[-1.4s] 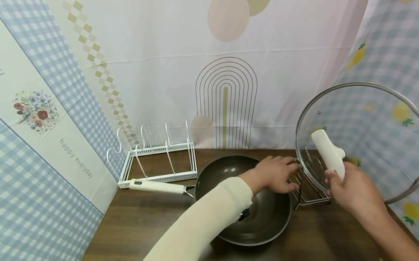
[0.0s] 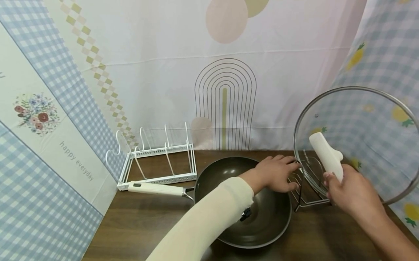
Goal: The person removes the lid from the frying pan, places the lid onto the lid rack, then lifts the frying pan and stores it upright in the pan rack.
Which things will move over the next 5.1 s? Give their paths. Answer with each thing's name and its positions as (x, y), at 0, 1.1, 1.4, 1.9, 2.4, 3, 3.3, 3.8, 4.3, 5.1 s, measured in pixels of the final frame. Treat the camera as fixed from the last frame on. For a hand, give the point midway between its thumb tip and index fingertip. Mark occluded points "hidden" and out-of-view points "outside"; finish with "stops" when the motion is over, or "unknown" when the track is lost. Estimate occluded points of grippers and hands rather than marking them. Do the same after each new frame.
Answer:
glass lid with white handle: (357, 146) (358, 148) (357, 150) (355, 150) (353, 151) (351, 153) (350, 154) (348, 154) (346, 155) (342, 155)
right hand: (329, 173) (331, 173) (330, 175) (329, 175) (327, 177) (326, 179) (325, 179) (325, 180) (323, 181) (321, 180)

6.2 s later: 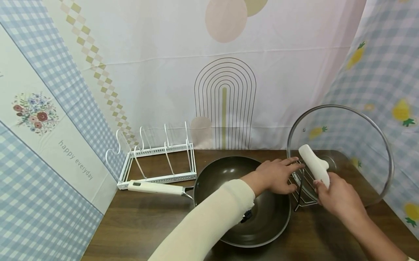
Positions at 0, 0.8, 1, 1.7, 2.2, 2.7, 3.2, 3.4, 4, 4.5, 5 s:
right hand: (320, 181) (319, 179) (319, 178) (318, 178) (320, 178) (321, 179) (320, 179) (319, 179) (319, 180) (327, 176) (331, 172)

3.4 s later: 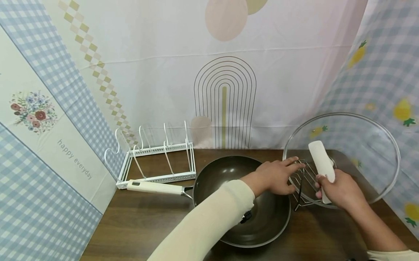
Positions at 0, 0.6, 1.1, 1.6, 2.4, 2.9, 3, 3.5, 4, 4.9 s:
left hand: (302, 175) (301, 175) (301, 176) (299, 178) (282, 179) (262, 179) (258, 180) (239, 181) (222, 181) (190, 188)
right hand: (319, 179) (319, 180) (327, 176) (331, 172) (318, 171) (300, 177) (298, 179) (291, 185) (288, 187) (285, 194)

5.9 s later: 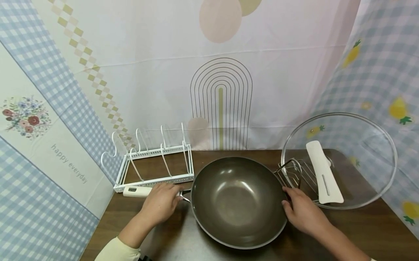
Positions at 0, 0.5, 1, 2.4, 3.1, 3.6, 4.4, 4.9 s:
dark frying pan with white handle: (240, 203) (240, 203) (239, 201) (239, 190) (238, 183) (238, 181) (237, 180) (237, 176)
left hand: (184, 192) (185, 193) (185, 193) (187, 188) (187, 187) (188, 186) (171, 186) (172, 190)
right hand: (283, 195) (282, 194) (283, 199) (278, 194) (274, 198) (273, 196) unknown

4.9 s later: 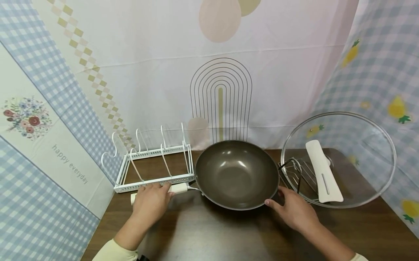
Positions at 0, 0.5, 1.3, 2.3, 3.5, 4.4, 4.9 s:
dark frying pan with white handle: (237, 175) (237, 172) (238, 169) (236, 168) (235, 165) stops
left hand: (173, 190) (175, 192) (180, 197) (177, 209) (201, 221) (218, 227) (225, 229)
right hand: (271, 193) (270, 194) (265, 201) (266, 198) (261, 197) (259, 196) (259, 194)

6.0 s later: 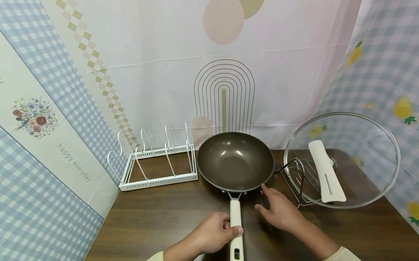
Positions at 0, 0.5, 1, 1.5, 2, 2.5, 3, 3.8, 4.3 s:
left hand: (240, 230) (245, 230) (242, 227) (233, 215) (232, 210) (236, 208) (239, 208) (241, 210) (242, 210)
right hand: (261, 194) (260, 194) (258, 196) (255, 210) (246, 230) (238, 240) (234, 242) (231, 237) (230, 234)

